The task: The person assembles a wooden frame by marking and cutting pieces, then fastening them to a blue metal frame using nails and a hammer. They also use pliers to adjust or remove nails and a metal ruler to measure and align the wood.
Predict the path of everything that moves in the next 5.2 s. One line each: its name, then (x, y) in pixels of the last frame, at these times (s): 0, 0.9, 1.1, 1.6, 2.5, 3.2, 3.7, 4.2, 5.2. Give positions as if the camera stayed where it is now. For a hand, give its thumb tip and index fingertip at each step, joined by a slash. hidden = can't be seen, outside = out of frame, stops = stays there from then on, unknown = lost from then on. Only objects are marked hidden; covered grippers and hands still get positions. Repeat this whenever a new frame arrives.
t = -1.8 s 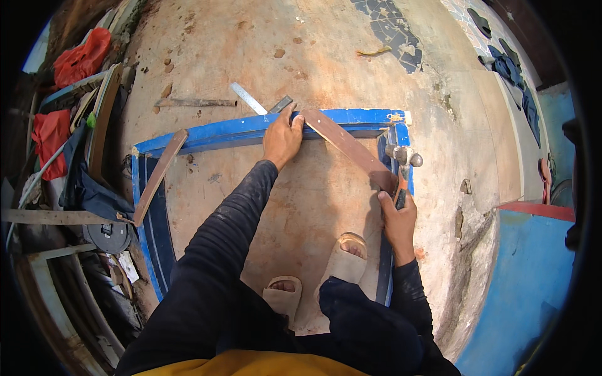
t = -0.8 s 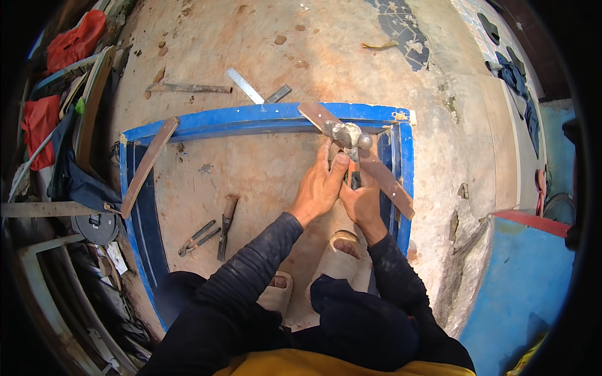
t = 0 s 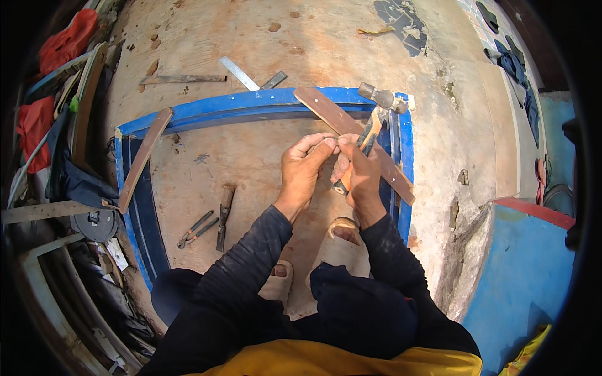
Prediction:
ball-peen hammer with orange and black handle: (373, 125) (359, 110) (358, 111) (349, 114) (328, 101) (325, 102) (346, 95) (353, 93) (328, 104)
small metal nail: (336, 139) (296, 91) (297, 90) (298, 90) (303, 92) hidden hidden hidden hidden
left hand: (328, 141)/(332, 137) (293, 90)/(294, 92) (295, 92)/(294, 91) (296, 92)/(296, 91) (300, 97)/(299, 91) (300, 97)/(297, 92) (292, 86)/(288, 90) (326, 149)/(339, 117) (324, 150)/(344, 121)
right hand: (344, 137)/(337, 136) (344, 135)/(348, 136) (344, 137)/(348, 135) (343, 137)/(355, 119) (325, 125)/(332, 104) (328, 124)/(336, 111) (339, 122)/(353, 106) (347, 116)/(355, 108) (331, 125)/(346, 127)

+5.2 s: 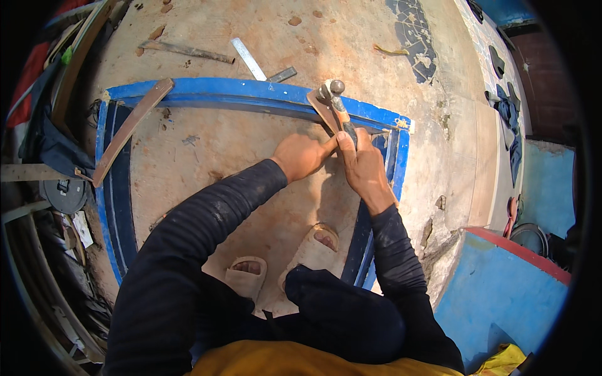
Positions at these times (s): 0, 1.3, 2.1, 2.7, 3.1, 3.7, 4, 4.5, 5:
ball-peen hammer with orange and black handle: (341, 113) (338, 110) (339, 140) (393, 138) (377, 134) (370, 128) (360, 125) (348, 120) (355, 125)
small metal nail: hidden hidden hidden (346, 153) (318, 93) (324, 96) (325, 97) hidden hidden
left hand: (322, 155)/(348, 132) (321, 151)/(335, 135) (327, 122)/(335, 126) (344, 157)/(344, 152) (319, 94)/(318, 97) (323, 99)/(321, 95) (324, 100)/(322, 95) (322, 101)/(320, 93) (312, 90)/(305, 90)
right hand: (342, 135)/(352, 139) (340, 130)/(350, 131) (325, 167)/(326, 163) (359, 145)/(351, 154) (356, 149)/(346, 150) (355, 153)/(358, 146) (353, 153)/(364, 136) (346, 149)/(357, 137) (345, 144)/(356, 139)

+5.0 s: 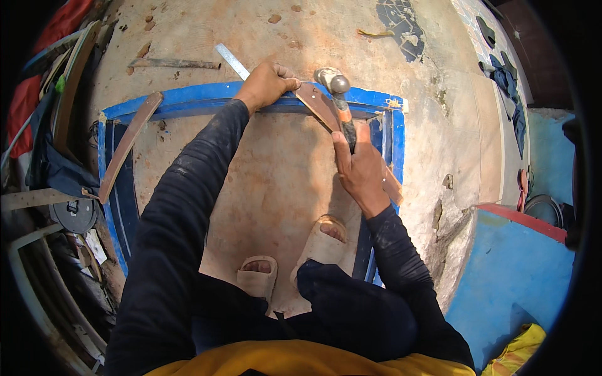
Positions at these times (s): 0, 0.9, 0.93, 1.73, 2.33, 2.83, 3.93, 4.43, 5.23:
ball-peen hammer with orange and black handle: (342, 110) (388, 106) (385, 113) (353, 172) (360, 202) (350, 190) (344, 181) (340, 179) (349, 175)
left hand: (298, 82)/(291, 83) (300, 84)/(295, 84) (300, 84)/(295, 84) (336, 160)/(325, 146) (354, 202)/(344, 196) (338, 200)/(330, 191) (320, 203)/(326, 196) (317, 201)/(323, 191) (319, 200)/(319, 197)
right hand: (334, 130)/(346, 125) (348, 120)/(357, 117) (342, 124)/(352, 120) (333, 185)/(334, 177) (341, 217)/(344, 203) (332, 204)/(332, 200) (326, 200)/(326, 202) (323, 200)/(322, 202) (331, 194)/(329, 197)

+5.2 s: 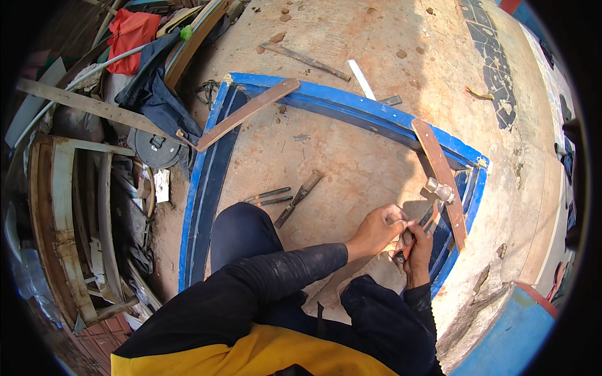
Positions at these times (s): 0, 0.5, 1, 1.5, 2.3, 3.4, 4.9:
ball-peen hammer with orange and black handle: (432, 211) (427, 211) (425, 211) (423, 210) (375, 230) (391, 228) (387, 226)
left hand: (403, 223)/(403, 221) (408, 220)/(407, 221) (408, 220)/(404, 222) (407, 221)/(404, 223) (405, 219)/(403, 224) (420, 235)/(420, 239) (413, 241)/(415, 242)
right hand: (412, 223)/(409, 225) (410, 222)/(407, 228) (409, 222)/(406, 229) (409, 220)/(404, 227) (368, 245)/(370, 247) (378, 242)/(377, 251) (383, 243)/(380, 253)

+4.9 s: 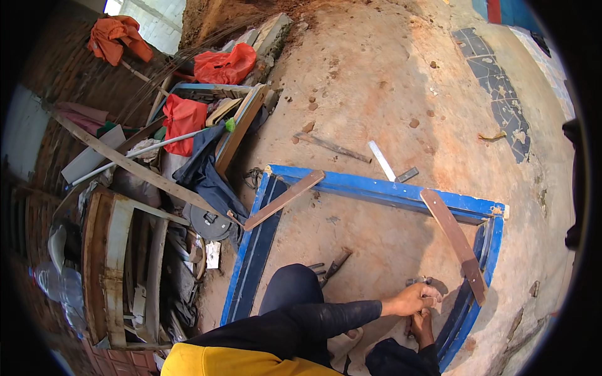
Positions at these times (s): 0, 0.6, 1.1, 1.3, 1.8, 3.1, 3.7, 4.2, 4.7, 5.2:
ball-peen hammer with orange and black handle: (415, 291) (417, 291) (417, 287) (417, 287) (417, 287) (438, 289) (446, 289) stops
left hand: (434, 302)/(437, 303) (427, 303)/(430, 304) (423, 306)/(422, 306) (425, 307)/(421, 308) (426, 303)/(424, 306) (445, 233)/(437, 243) (449, 224)/(439, 231) stops
right hand: (411, 307)/(408, 316) (405, 308)/(405, 319) (405, 306)/(404, 316) (405, 307)/(403, 317) (405, 306)/(404, 316) (428, 293)/(422, 299) (434, 290)/(431, 294) stops

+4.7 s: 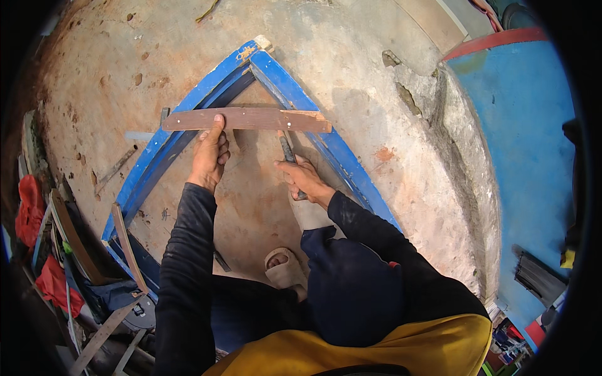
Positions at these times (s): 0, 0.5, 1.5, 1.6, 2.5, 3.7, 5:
ball-peen hammer with orange and black handle: (287, 150) (289, 151) (223, 147) (220, 149) (226, 144) (230, 147) (215, 149)
left hand: (220, 117)/(216, 135) (218, 115)/(218, 130) (273, 112)/(279, 128) (274, 112)/(280, 127) (273, 110)/(277, 127) (271, 108)/(277, 124) (270, 106)/(277, 122)
right hand: (278, 163)/(283, 165) (276, 163)/(282, 166) (217, 171)/(225, 168) (216, 173)/(223, 170) (220, 166)/(227, 164) (226, 173)/(232, 169) (212, 172)/(219, 171)

